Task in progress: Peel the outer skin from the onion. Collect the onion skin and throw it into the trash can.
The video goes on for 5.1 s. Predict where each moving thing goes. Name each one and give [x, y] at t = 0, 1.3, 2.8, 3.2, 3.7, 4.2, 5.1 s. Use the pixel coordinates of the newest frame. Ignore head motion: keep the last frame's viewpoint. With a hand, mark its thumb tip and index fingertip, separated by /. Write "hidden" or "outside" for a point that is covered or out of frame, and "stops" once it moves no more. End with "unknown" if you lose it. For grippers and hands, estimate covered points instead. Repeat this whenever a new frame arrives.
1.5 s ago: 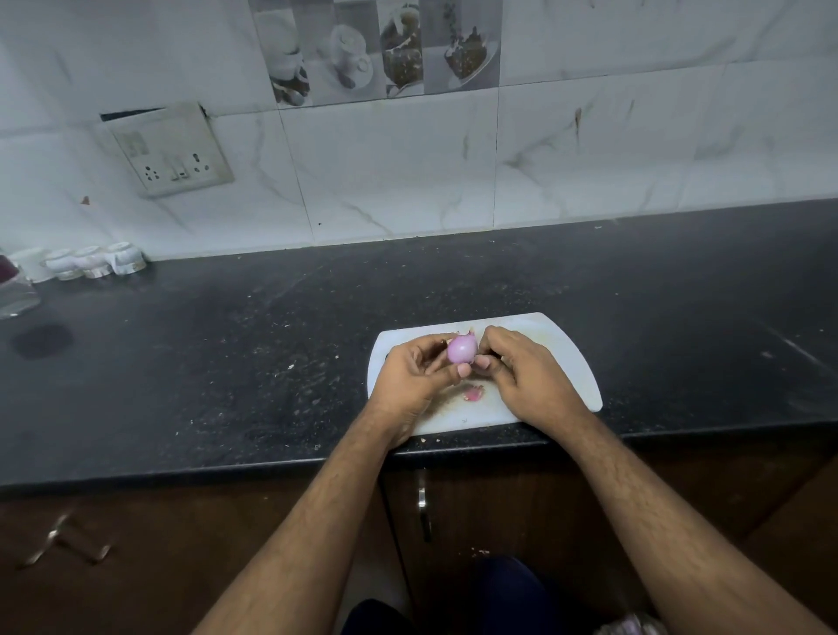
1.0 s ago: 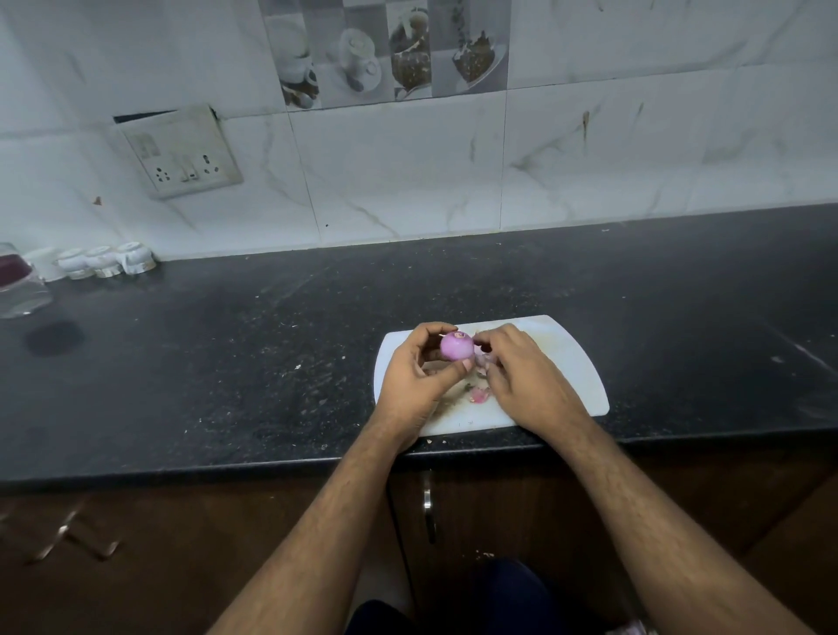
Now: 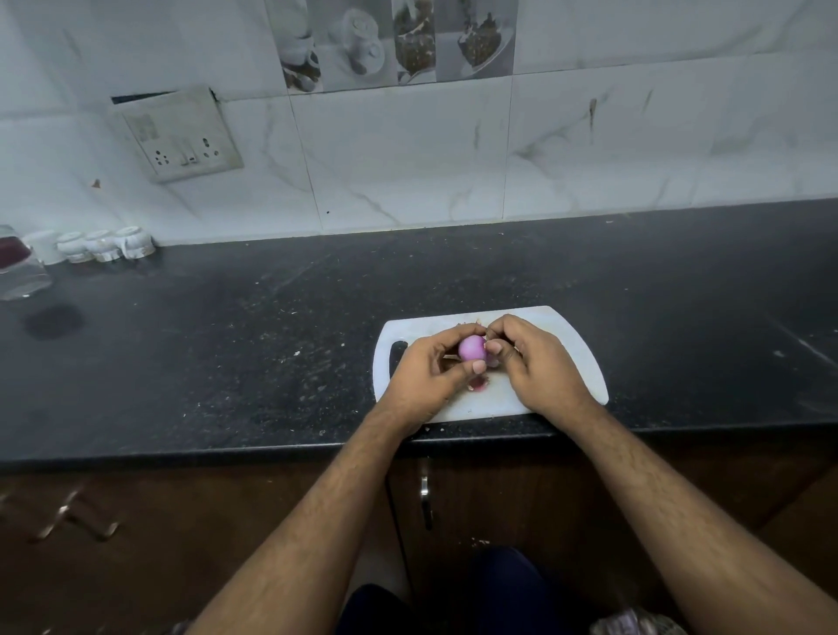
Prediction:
small purple onion: [471, 348] [465, 347] [473, 342] [494, 336] [541, 314] [540, 312] [536, 309]
left hand: [482, 363]/[481, 330] [477, 372]/[475, 338] [474, 359]/[479, 327] [457, 330]/[470, 319] [474, 344]/[447, 314] [457, 321]/[446, 311] [403, 298]/[435, 299]
right hand: [492, 342]/[491, 347] [485, 340]/[483, 338] [476, 338]/[478, 316] [487, 334]/[493, 324] [520, 322]/[544, 301] [511, 298]/[513, 294] [521, 296]/[503, 323]

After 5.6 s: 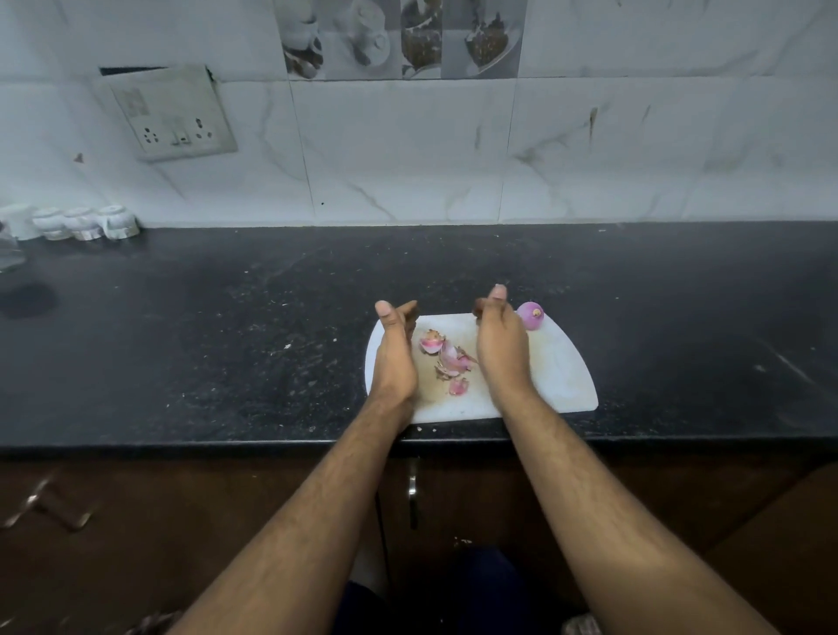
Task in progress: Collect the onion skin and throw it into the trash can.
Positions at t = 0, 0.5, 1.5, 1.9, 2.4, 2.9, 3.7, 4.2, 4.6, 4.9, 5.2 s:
pink onion skins: [449, 359] [446, 384] [514, 342] [519, 355] [524, 366] hidden hidden hidden hidden [292, 515] [223, 594]
left hand: [378, 300]/[419, 300] [377, 304]/[411, 302] [469, 362]/[469, 346] [438, 326]/[453, 329] [514, 385]/[491, 348] [473, 356]/[474, 360] [421, 398]/[438, 399] [383, 435]/[383, 423] [323, 481]/[317, 460] [188, 576]/[192, 542] outside/[99, 605]
right hand: [501, 285]/[472, 304] [427, 386]/[419, 370] [507, 319]/[502, 319] [532, 322]/[518, 316] [580, 291]/[549, 331] [537, 298]/[516, 318] [497, 307]/[489, 341] [480, 334]/[460, 362] [437, 409]/[411, 435] [299, 488]/[263, 526] [182, 580]/[151, 593]

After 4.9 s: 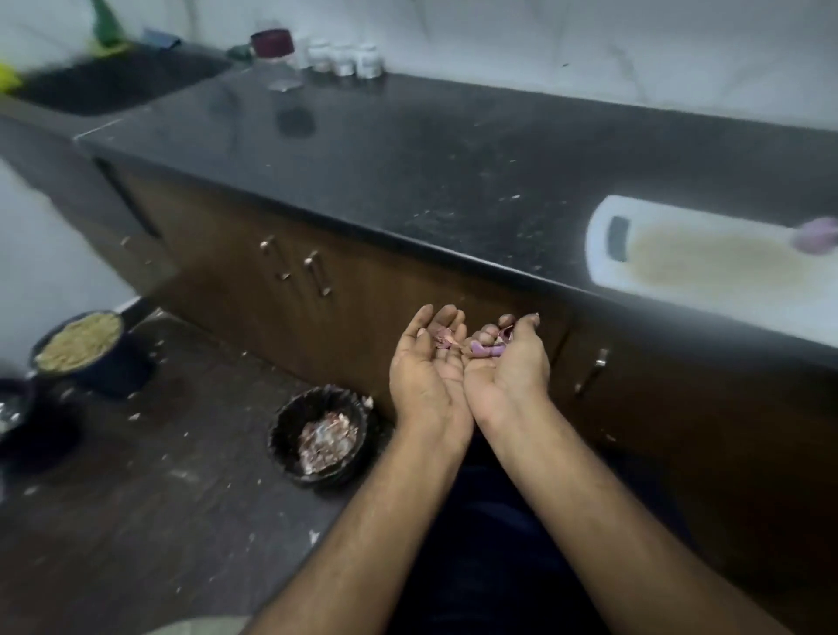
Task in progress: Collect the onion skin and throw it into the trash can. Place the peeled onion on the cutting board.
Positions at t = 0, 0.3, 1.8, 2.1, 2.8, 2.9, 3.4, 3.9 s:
pink onion skins: [477, 344] [408, 384] [316, 391] [321, 445] stops
left hand: [428, 337]/[437, 314] [349, 353]/[361, 334] [204, 394]/[248, 373] [198, 408]/[247, 385] [227, 391]/[287, 355] [240, 384]/[302, 346] [364, 356]/[436, 313] [526, 305]/[617, 280]
right hand: [525, 308]/[500, 320] [412, 343]/[395, 340] [325, 340]/[303, 371] [334, 340]/[316, 370] [348, 348]/[333, 354] [369, 338]/[348, 348] [527, 327]/[486, 324] [738, 357]/[690, 331]

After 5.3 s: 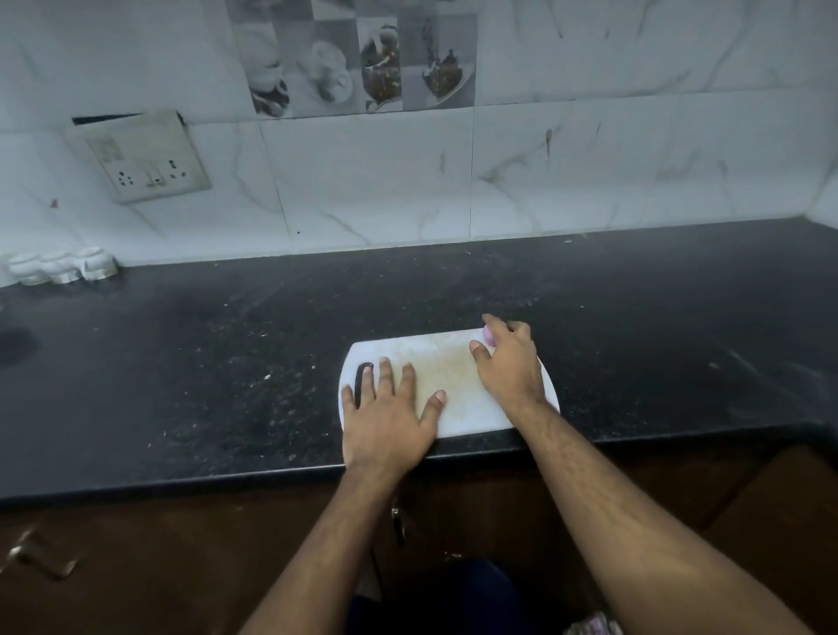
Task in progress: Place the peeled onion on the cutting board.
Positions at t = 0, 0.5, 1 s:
small purple onion: [490, 335] [472, 352] [468, 350]
left hand: [438, 389]/[406, 357] [435, 370]/[427, 348] [442, 387]/[435, 358]
right hand: [477, 341]/[488, 313] [460, 360]/[472, 332] [455, 362]/[469, 333]

